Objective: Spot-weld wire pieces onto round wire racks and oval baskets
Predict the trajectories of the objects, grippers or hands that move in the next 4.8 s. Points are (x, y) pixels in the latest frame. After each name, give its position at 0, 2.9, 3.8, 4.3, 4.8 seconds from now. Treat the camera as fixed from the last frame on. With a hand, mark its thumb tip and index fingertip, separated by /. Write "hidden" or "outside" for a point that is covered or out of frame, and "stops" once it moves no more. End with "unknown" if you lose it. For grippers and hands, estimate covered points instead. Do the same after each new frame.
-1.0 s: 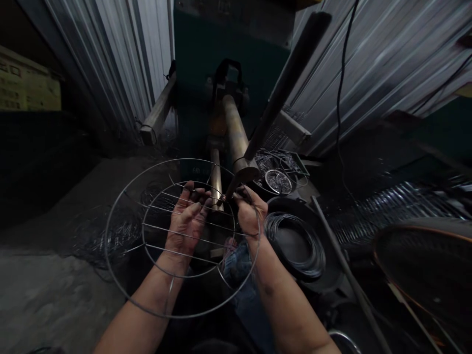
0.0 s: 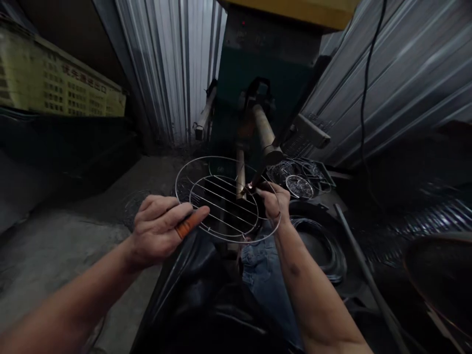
round wire rack: hidden (141, 213) (222, 231) (233, 234) (239, 217)
left hand: (193, 221)/(196, 220) (137, 218)/(133, 212) (186, 234)/(164, 202) (201, 214)/(202, 199) (200, 210)/(211, 177)

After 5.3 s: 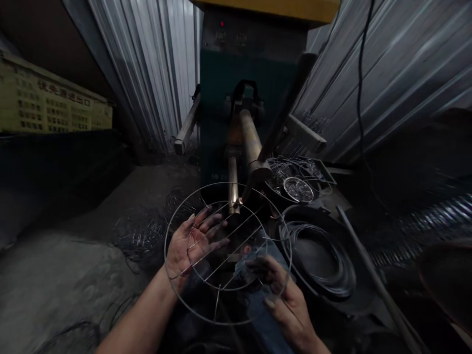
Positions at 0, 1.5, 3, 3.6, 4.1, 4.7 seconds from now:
round wire rack: (228, 250) (210, 241) (211, 237) stops
left hand: (195, 216)/(209, 207) (192, 216)/(220, 206) (192, 212)/(220, 202) (193, 212)/(218, 200) (193, 214)/(219, 201) (195, 228)/(212, 202)
right hand: (266, 296)/(259, 258) (246, 200)/(249, 195) (247, 193)/(247, 193) (245, 192)/(246, 194) (245, 194)/(245, 192) (257, 205)/(257, 205)

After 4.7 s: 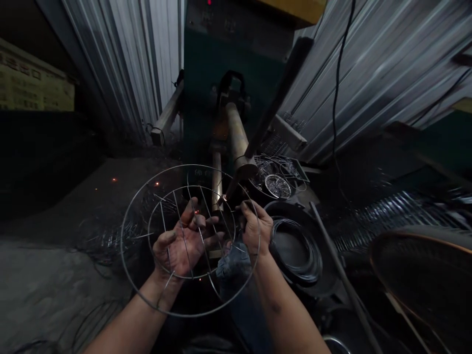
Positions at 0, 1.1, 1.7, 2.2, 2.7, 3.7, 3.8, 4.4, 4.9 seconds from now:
round wire rack: (191, 237) (186, 217) (199, 236) (193, 233) (197, 236) (191, 242) (188, 241) (192, 237) (192, 231)
left hand: (174, 230)/(194, 200) (161, 210)/(187, 192) (203, 234)/(202, 200) (204, 227)/(191, 200) (209, 243)/(200, 205) (188, 224)/(199, 207) (186, 222)/(197, 206) (189, 222)/(201, 202) (190, 217)/(200, 201)
right hand: (241, 203)/(241, 202) (237, 201)/(240, 193) (244, 203)/(244, 203) (231, 189)/(230, 188) (230, 193)/(231, 189) (245, 220)/(248, 206) (242, 215)/(246, 204) (233, 193)/(233, 193) (231, 189)/(232, 188)

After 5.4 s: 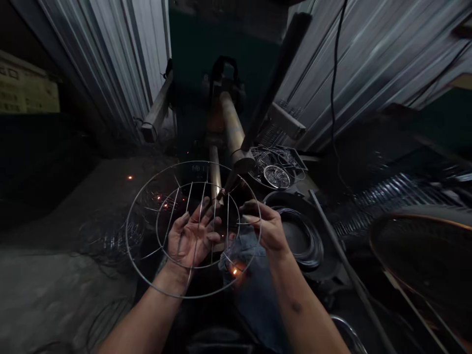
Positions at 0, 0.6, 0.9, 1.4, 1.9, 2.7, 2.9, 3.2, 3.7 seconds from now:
round wire rack: (195, 227) (194, 225) (193, 226) (194, 224) (195, 224) (194, 228) (194, 242) (198, 239) (196, 244)
left hand: (192, 213)/(208, 199) (191, 210)/(207, 199) (192, 210)/(207, 199) (191, 210)/(207, 200) (192, 212)/(208, 203) (201, 212)/(215, 201) (202, 229)/(210, 210) (209, 232)/(213, 209) (199, 226)/(213, 213)
right hand: (245, 216)/(247, 204) (236, 197)/(238, 195) (239, 203)/(241, 200) (249, 230)/(251, 220) (248, 223)/(250, 220) (254, 222)/(253, 213) (250, 211)/(250, 205) (247, 209)/(247, 205) (246, 212)/(246, 207)

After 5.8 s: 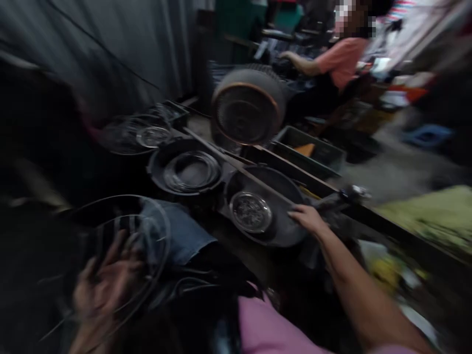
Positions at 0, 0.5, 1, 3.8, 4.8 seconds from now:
round wire rack: (114, 264) (106, 288) (88, 299) hidden hidden
left hand: (97, 266)/(122, 235) (90, 277)/(116, 242) (73, 289)/(101, 251) unknown
right hand: (283, 212)/(283, 213) (244, 233)/(241, 231) (229, 239)/(229, 240) (360, 220)/(361, 224) (330, 249)/(330, 249)

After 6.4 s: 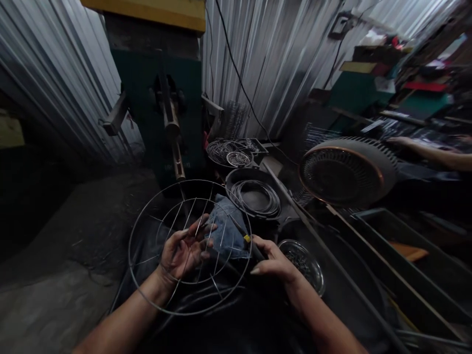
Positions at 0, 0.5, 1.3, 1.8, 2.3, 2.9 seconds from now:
round wire rack: (190, 243) (190, 246) (196, 253) (194, 256) (199, 255) (194, 258)
yellow-handled pliers: (247, 239) (245, 240) (250, 246) (248, 252) (252, 246) (249, 250)
left hand: (189, 231)/(206, 217) (191, 234)/(208, 220) (198, 240)/(214, 225) (200, 246)/(216, 227) (201, 240)/(217, 227) (196, 244)/(214, 227)
right hand: (255, 270)/(245, 255) (253, 270)/(246, 258) (247, 265)/(245, 259) (247, 270)/(248, 265) (254, 259)/(251, 259) (245, 274)/(244, 263)

